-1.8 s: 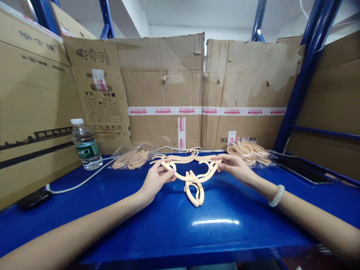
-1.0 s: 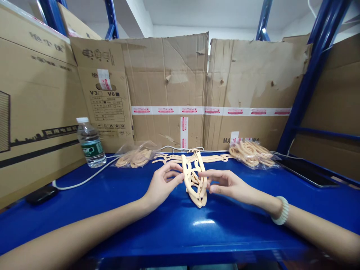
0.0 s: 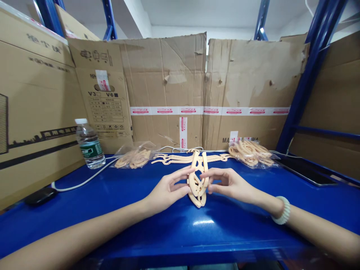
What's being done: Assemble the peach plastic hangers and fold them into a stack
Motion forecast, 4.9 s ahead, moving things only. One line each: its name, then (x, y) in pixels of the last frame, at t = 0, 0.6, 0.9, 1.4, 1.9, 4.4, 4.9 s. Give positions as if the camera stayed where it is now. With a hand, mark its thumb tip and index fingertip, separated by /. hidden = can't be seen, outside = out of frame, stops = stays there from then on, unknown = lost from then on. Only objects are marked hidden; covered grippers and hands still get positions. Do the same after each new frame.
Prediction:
peach folding plastic hanger: (197, 194) (197, 194) (197, 194) (192, 183) (188, 180) stops
peach folding plastic hanger: (198, 176) (198, 177) (201, 175) (209, 182) (204, 179) (204, 182) (204, 182)
left hand: (192, 188)/(196, 169) (193, 188)/(196, 169) (194, 196)/(198, 181) (193, 216)/(201, 201) (191, 208)/(196, 194) stops
right hand: (208, 189)/(199, 177) (208, 189)/(200, 180) (213, 180)/(205, 176) (215, 198)/(204, 177) (213, 188)/(199, 172) unknown

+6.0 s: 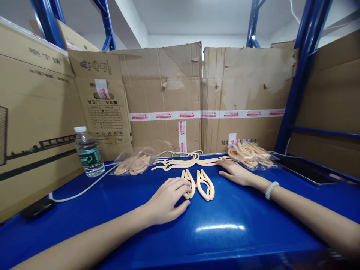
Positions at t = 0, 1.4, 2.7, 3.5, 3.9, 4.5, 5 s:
peach folding plastic hanger: (195, 161) (196, 164) (193, 162) (197, 191) (194, 190) (198, 180) (198, 185)
left hand: (188, 202)/(195, 194) (178, 179)/(171, 167) (177, 173)/(177, 172) (183, 178)/(178, 164) (185, 180)/(177, 177) (191, 191)/(191, 177) (193, 198)/(195, 179)
right hand: (219, 172)/(215, 164) (224, 171)/(221, 172) (224, 169)/(217, 160) (215, 183)/(217, 181) (211, 197)/(199, 190) (214, 200)/(201, 177) (215, 205)/(200, 186)

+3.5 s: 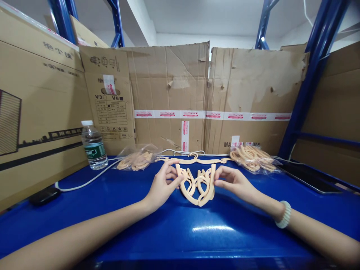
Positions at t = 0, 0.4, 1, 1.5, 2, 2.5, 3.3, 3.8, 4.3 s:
peach folding plastic hanger: (188, 183) (188, 183) (188, 183) (188, 183) (188, 183) (187, 181) (181, 178) stops
peach folding plastic hanger: (205, 185) (205, 185) (205, 185) (205, 185) (205, 185) (204, 185) (198, 180) stops
peach folding plastic hanger: (197, 189) (195, 188) (198, 179) (199, 184) (212, 171) (218, 182) (212, 179) stops
left hand: (184, 176)/(179, 162) (186, 178)/(178, 174) (191, 189)/(192, 175) (193, 196)/(196, 177) (190, 194)/(196, 176) (196, 223)/(205, 196) (194, 214)/(201, 190) (191, 200)/(195, 181) (179, 190)/(184, 184)
right hand: (215, 183)/(218, 181) (211, 196)/(199, 189) (214, 199)/(202, 175) (214, 204)/(200, 185) (219, 174)/(212, 173) (219, 193)/(216, 183) (214, 193)/(209, 177) (216, 192)/(210, 178) (215, 189)/(213, 185)

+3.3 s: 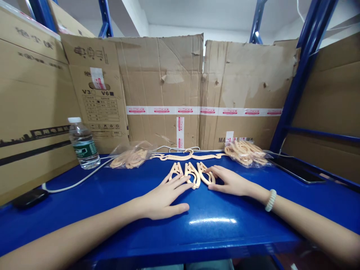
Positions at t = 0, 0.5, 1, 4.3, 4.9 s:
left hand: (189, 209)/(196, 185) (186, 195)/(190, 176) (174, 187)/(179, 181) (174, 188)/(178, 184) (173, 188)/(178, 184)
right hand: (209, 188)/(203, 172) (210, 187)/(205, 173) (210, 184)/(208, 180) (226, 176)/(221, 171) (213, 165)/(209, 157)

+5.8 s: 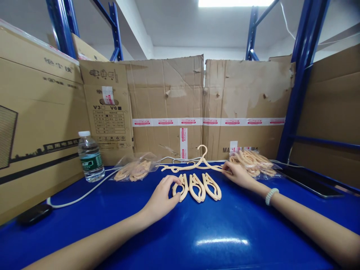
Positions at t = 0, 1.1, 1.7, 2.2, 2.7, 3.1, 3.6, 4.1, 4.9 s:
peach folding plastic hanger: (201, 161) (195, 170) (194, 169) (195, 170) (197, 194) (193, 197) (194, 191) (197, 188) (216, 179)
left hand: (176, 192)/(180, 186) (179, 184)/(182, 179) (178, 181)/(180, 176) (177, 180)/(176, 174) (181, 182)/(176, 172) (186, 189)/(183, 176) (185, 190)/(182, 176) (189, 198)/(192, 180) (188, 207)/(192, 179)
right hand: (223, 171)/(224, 172) (225, 179)/(219, 178) (228, 173)/(221, 171) (221, 175)/(216, 169) (217, 180)/(213, 174) (211, 200)/(210, 192) (212, 210)/(197, 187) (213, 213)/(198, 186) (220, 181)/(212, 178)

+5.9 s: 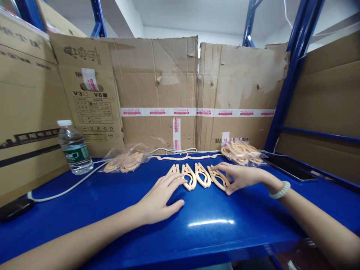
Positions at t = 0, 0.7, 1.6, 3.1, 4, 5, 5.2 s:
left hand: (181, 201)/(189, 182) (184, 205)/(188, 183) (175, 190)/(177, 179) (153, 184)/(166, 176) stops
right hand: (226, 195)/(211, 171) (220, 190)/(205, 171) (217, 186)/(205, 170) (226, 178)/(214, 168) stops

